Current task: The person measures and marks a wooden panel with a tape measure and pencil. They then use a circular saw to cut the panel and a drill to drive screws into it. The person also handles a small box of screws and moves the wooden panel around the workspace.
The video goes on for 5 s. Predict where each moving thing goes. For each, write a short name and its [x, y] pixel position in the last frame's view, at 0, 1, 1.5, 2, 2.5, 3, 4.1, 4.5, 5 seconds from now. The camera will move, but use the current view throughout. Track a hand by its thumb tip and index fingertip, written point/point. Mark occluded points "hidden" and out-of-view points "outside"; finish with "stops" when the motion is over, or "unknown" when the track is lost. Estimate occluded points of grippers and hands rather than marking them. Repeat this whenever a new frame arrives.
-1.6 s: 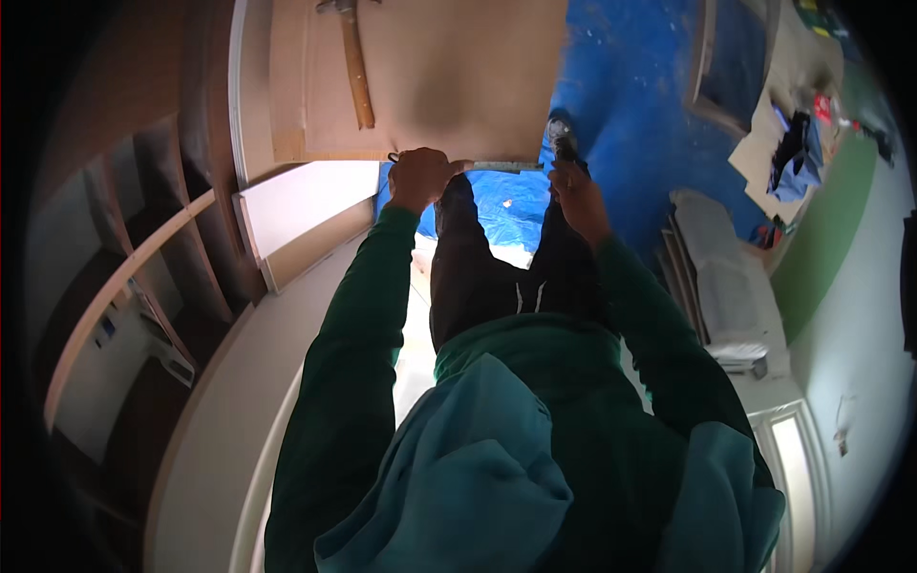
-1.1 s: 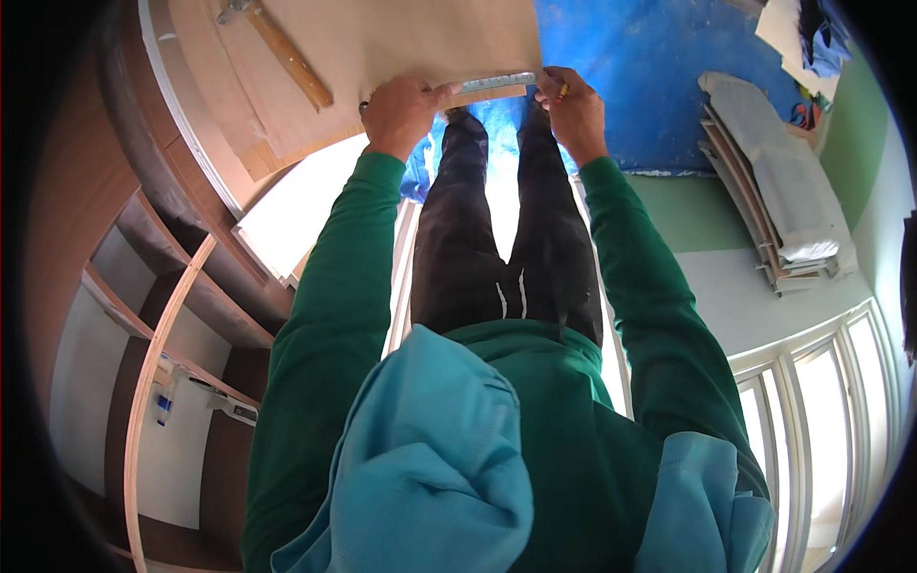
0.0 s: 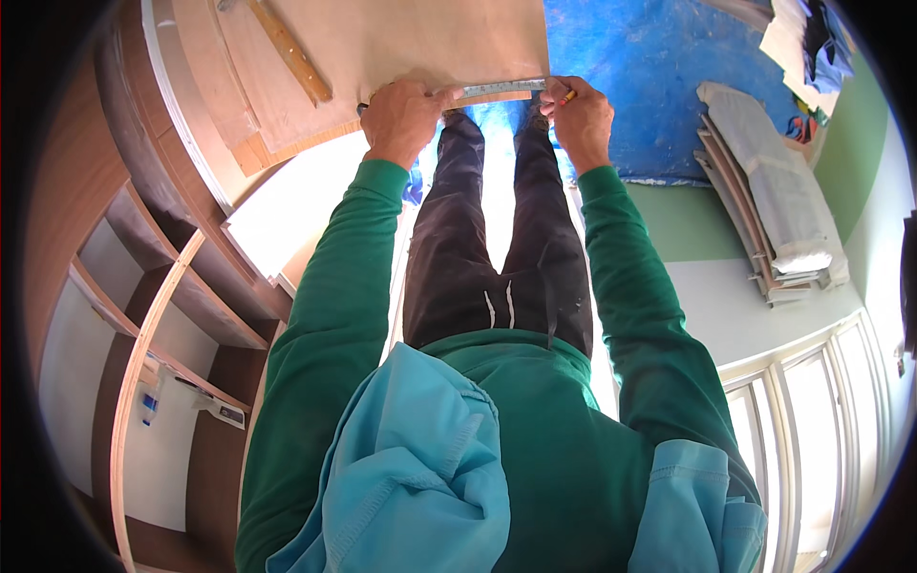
yellow pencil: [567, 97] [603, 97] [552, 79] stops
right hand: [556, 85]/[548, 86] [576, 68]/[570, 65] [526, 82]/[527, 78] stops

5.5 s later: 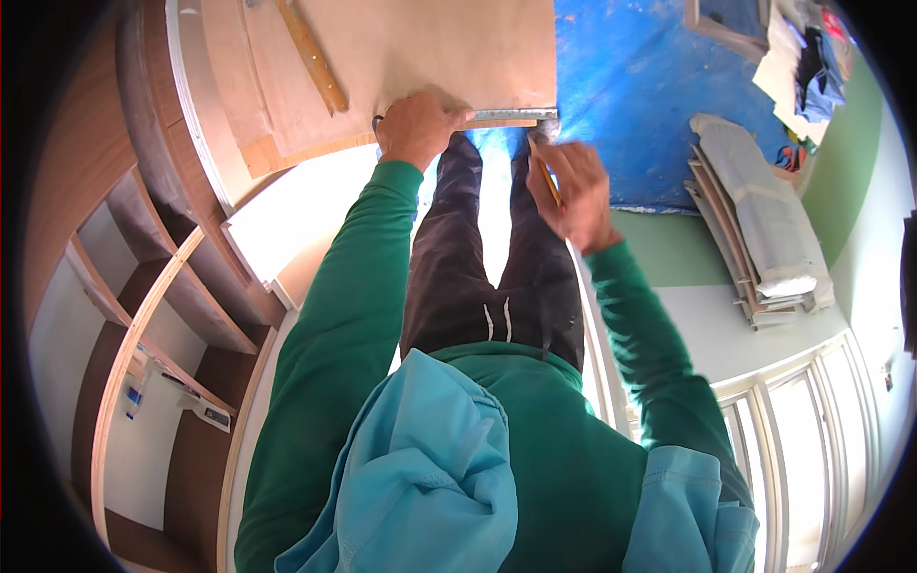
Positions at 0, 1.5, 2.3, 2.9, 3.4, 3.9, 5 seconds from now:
yellow tape measure: [400, 122] [651, 217] [786, 60] hidden hidden hidden hidden
yellow pencil: [547, 178] [659, 208] hidden hidden hidden hidden hidden
left hand: [471, 113]/[438, 123] [617, 176]/[595, 196] [730, 9]/[703, 32] unknown
right hand: [538, 163]/[541, 159] [656, 205]/[649, 200] [738, 34]/[722, 30] unknown

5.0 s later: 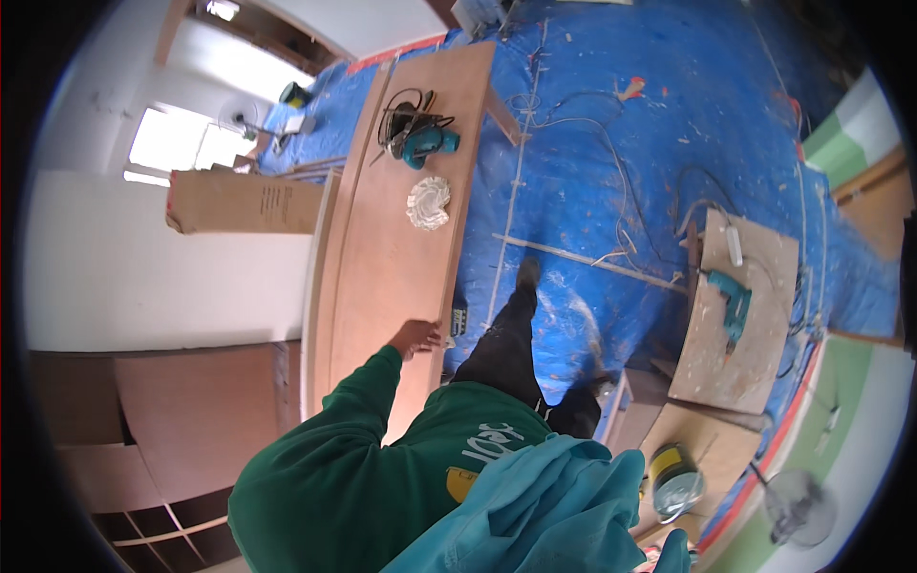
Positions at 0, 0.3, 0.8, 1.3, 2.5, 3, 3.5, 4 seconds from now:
yellow pencil: hidden hidden hidden hidden hidden hidden [578, 503] [577, 409]
teal circular saw: [415, 136] [415, 136] [418, 145] [434, 111] [812, 203] [816, 312] [783, 390] [758, 398]
left hand: [439, 322]/[440, 329] [431, 216]/[415, 212] [432, 180]/[425, 171] [428, 113]/[430, 112] [839, 184]/[840, 182] [804, 290]/[808, 292] [779, 360]/[774, 373] [757, 365]/[756, 363]
right hand: [587, 489]/[593, 487] [621, 445]/[625, 446] [647, 391]/[641, 398] [595, 362]/[583, 367] [612, 444]/[582, 427] [602, 499]/[592, 474] [607, 501]/[606, 476] [599, 399]/[588, 393]

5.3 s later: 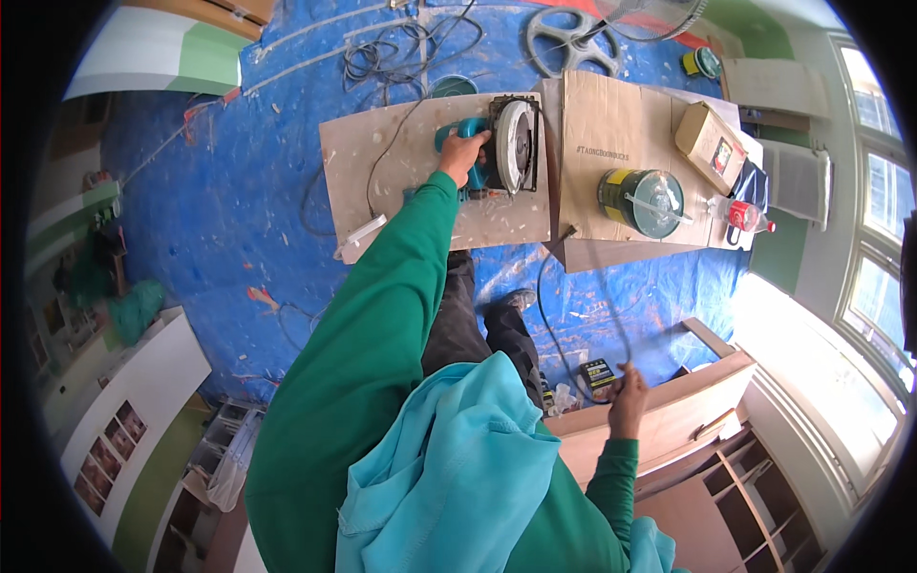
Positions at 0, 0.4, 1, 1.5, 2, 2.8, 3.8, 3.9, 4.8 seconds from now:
yellow pencil: hidden hidden [585, 331] [605, 341] [613, 393] [619, 478] hidden hidden hidden
teal circular saw: [494, 146] [492, 145] [479, 244] [486, 318] [550, 371] [518, 197] [491, 308] [507, 334] [534, 353]
left hand: [487, 132]/[483, 141] [502, 148]/[488, 146] [465, 272]/[459, 240] [451, 352]/[455, 319] [501, 394]/[503, 356] [517, 149]/[493, 166] [428, 323]/[434, 310] [434, 324]/[439, 311] [510, 334]/[494, 329]
right hand: [630, 363]/[616, 366] [638, 358]/[623, 358] [561, 329]/[564, 320] [577, 351]/[580, 348] [657, 242]/[648, 240] [590, 497]/[596, 481] [620, 254]/[597, 249] [611, 281]/[595, 280] [645, 242]/[632, 231]

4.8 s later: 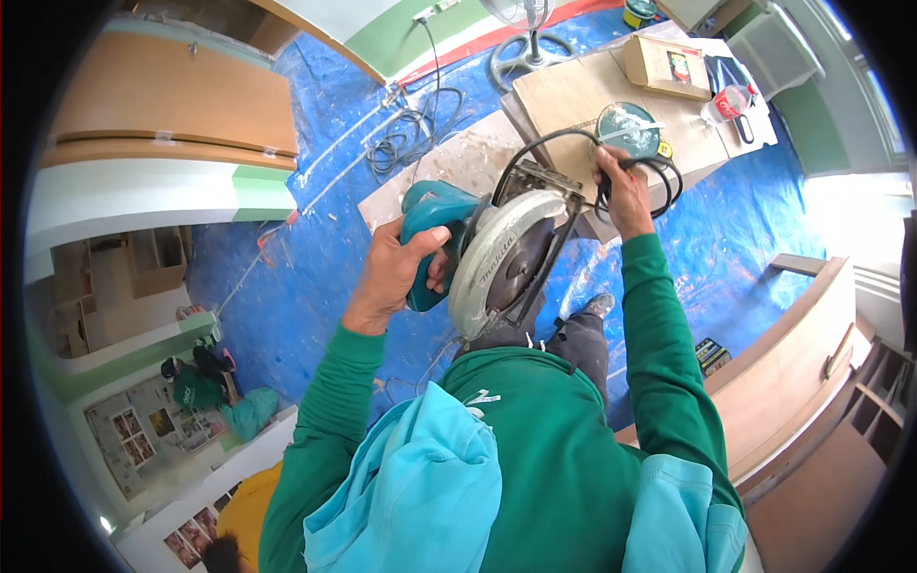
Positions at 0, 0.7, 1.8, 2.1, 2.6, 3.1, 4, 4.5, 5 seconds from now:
yellow pencil: hidden [645, 364] [693, 367] [702, 367] [709, 360] [756, 345] [795, 96] [667, 69] [636, 166]
teal circular saw: [487, 251] [458, 184] [448, 203] [453, 153] [479, 160] [513, 171] [501, 165] [513, 183] [513, 183]
left hand: [444, 229]/[446, 240] [459, 171]/[454, 176] [410, 264]/[412, 233] [428, 189]/[430, 179] [457, 178]/[450, 172] [496, 195]/[495, 191] [539, 207]/[536, 211] [550, 321]/[544, 322] [660, 392]/[663, 394]
right hand: [598, 152]/[591, 154] [634, 387]/[636, 373] [738, 295]/[726, 296] [699, 345]/[689, 347] [693, 343]/[696, 345] [743, 321]/[745, 321] [772, 91]/[776, 87] [667, 88]/[670, 75] [632, 154]/[624, 153]

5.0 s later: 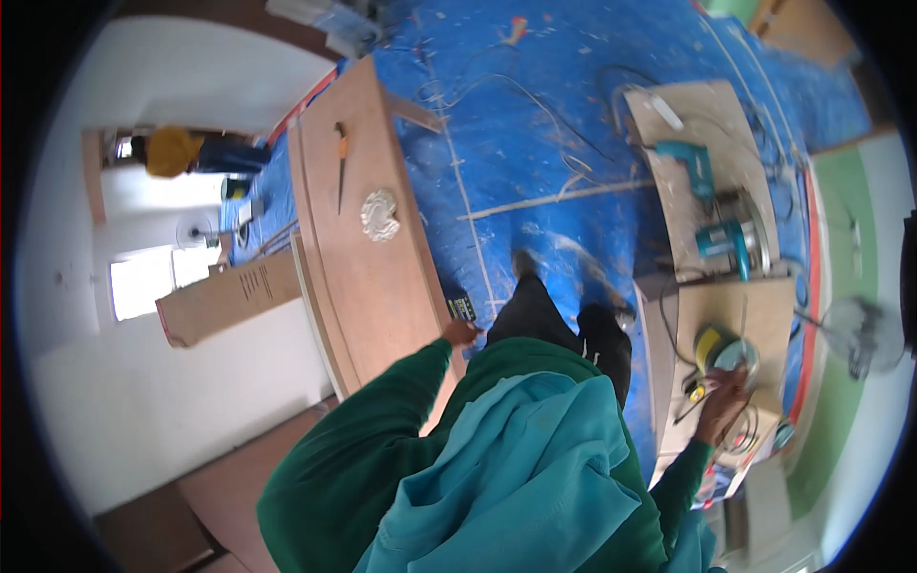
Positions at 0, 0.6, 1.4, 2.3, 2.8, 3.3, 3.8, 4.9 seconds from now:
yellow pencil: [714, 367] [617, 261] [574, 56] outside outside [388, 44] [396, 54] hidden
large plywood panel: [370, 258] [370, 258] [370, 258] [378, 231] [377, 223] [377, 241] [377, 241] [401, 234]
crumpled white cloth: [380, 215] [380, 215] [380, 215] [380, 215] [380, 215] [380, 215] [407, 219] [376, 238]
left hand: [481, 333]/[476, 336] [453, 293]/[458, 300] [427, 184]/[440, 191] [418, 164]/[430, 161] [428, 149]/[448, 149] [496, 137]/[514, 134] [421, 209]/[437, 233] [455, 238]/[484, 238]
right hand: [734, 369]/[733, 362] [611, 270]/[621, 271] [574, 65]/[580, 71] outside outside [391, 40]/[394, 39] [395, 51]/[402, 47] [402, 56]/[408, 53]

